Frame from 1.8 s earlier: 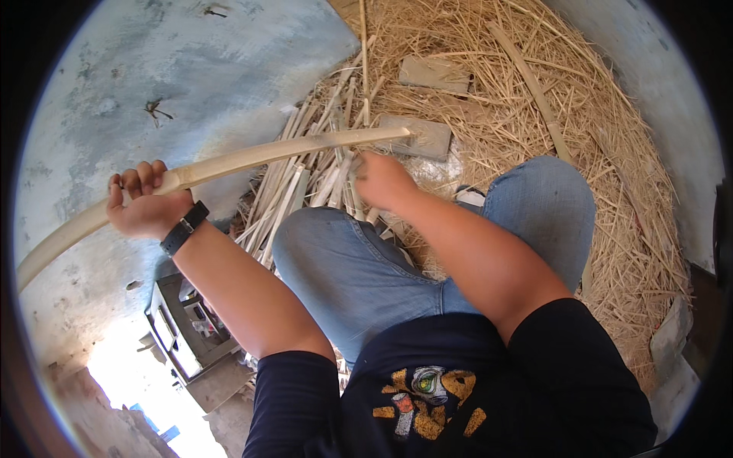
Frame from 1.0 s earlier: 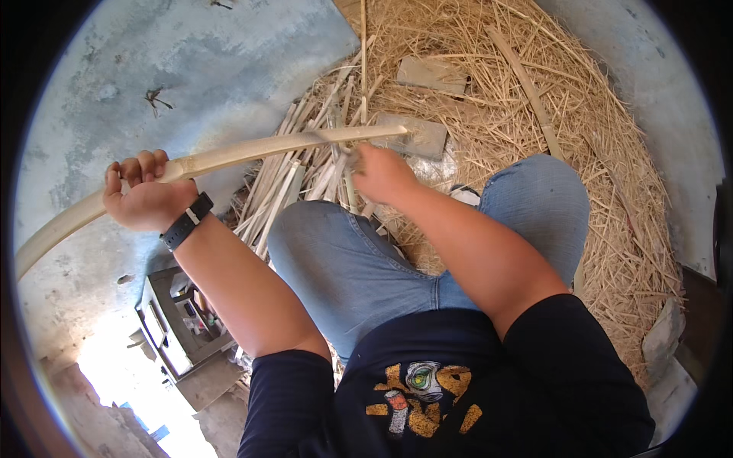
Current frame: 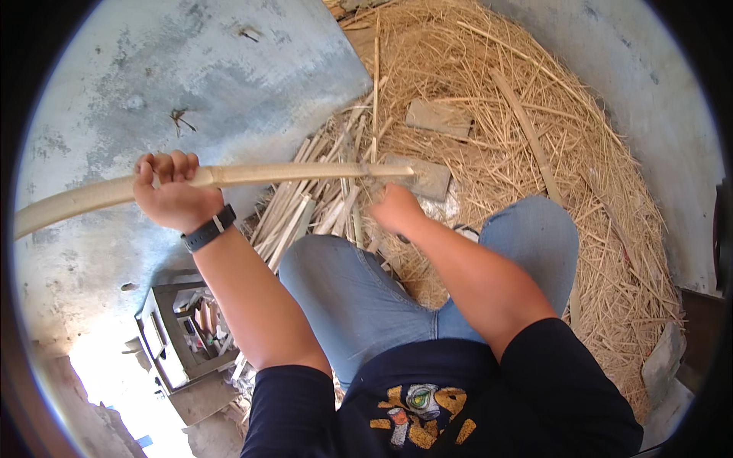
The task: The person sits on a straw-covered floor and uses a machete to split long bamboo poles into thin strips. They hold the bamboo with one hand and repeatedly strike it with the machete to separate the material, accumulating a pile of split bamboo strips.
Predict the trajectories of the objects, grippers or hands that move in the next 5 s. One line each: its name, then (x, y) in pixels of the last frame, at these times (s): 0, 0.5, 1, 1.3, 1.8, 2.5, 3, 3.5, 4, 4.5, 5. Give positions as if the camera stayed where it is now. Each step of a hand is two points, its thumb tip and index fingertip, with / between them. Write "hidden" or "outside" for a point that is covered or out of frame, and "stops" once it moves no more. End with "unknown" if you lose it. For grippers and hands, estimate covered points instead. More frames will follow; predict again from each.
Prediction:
machete: (364, 175) (337, 177) (332, 173) (371, 174) (320, 167) (347, 171) (321, 171) (357, 176) (370, 173) (350, 174) (342, 175)
right hand: (372, 207)/(377, 192) (363, 214)/(368, 197) (356, 217)/(358, 191) (382, 207)/(387, 189) (352, 211)/(353, 188) (364, 207)/(367, 185) (355, 212)/(353, 188) (372, 207)/(379, 189) (374, 209)/(379, 195) (367, 212)/(373, 195) (359, 212)/(362, 194)

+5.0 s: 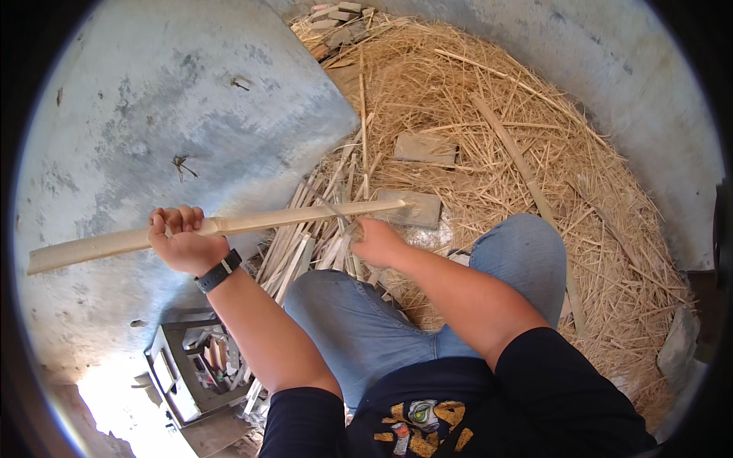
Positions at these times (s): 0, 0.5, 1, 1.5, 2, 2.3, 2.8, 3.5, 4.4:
machete: (337, 213) (326, 206) (361, 209) (341, 210) (316, 210) (340, 211) (328, 207) (324, 209) (362, 209)
right hand: (356, 247)/(357, 230) (355, 244)/(358, 222) (367, 239)/(373, 224) (361, 243)/(364, 226) (353, 248)/(353, 228) (364, 244)/(366, 226) (359, 243)/(359, 221) (358, 245)/(357, 225) (374, 240)/(375, 230)

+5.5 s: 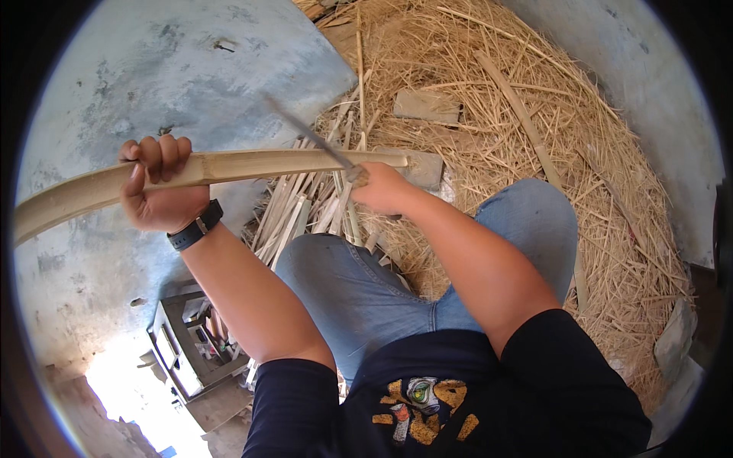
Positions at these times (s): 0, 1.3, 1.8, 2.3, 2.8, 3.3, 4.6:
wide split bamboo slat: (204, 168) (194, 182) (197, 193) (68, 325) (233, 389) (359, 431) hidden
machete: (326, 148) (346, 153) (388, 163) (400, 129) (396, 133) (389, 150) (389, 113)
left hand: (138, 172)/(135, 156) (142, 174)/(142, 168) (145, 189)/(145, 182) unknown
right hand: (358, 196)/(358, 186) (359, 200)/(365, 180) (399, 199)/(405, 192) (398, 169)/(403, 172) (402, 172)/(407, 176) (407, 182)/(412, 183) (419, 157)/(424, 151)

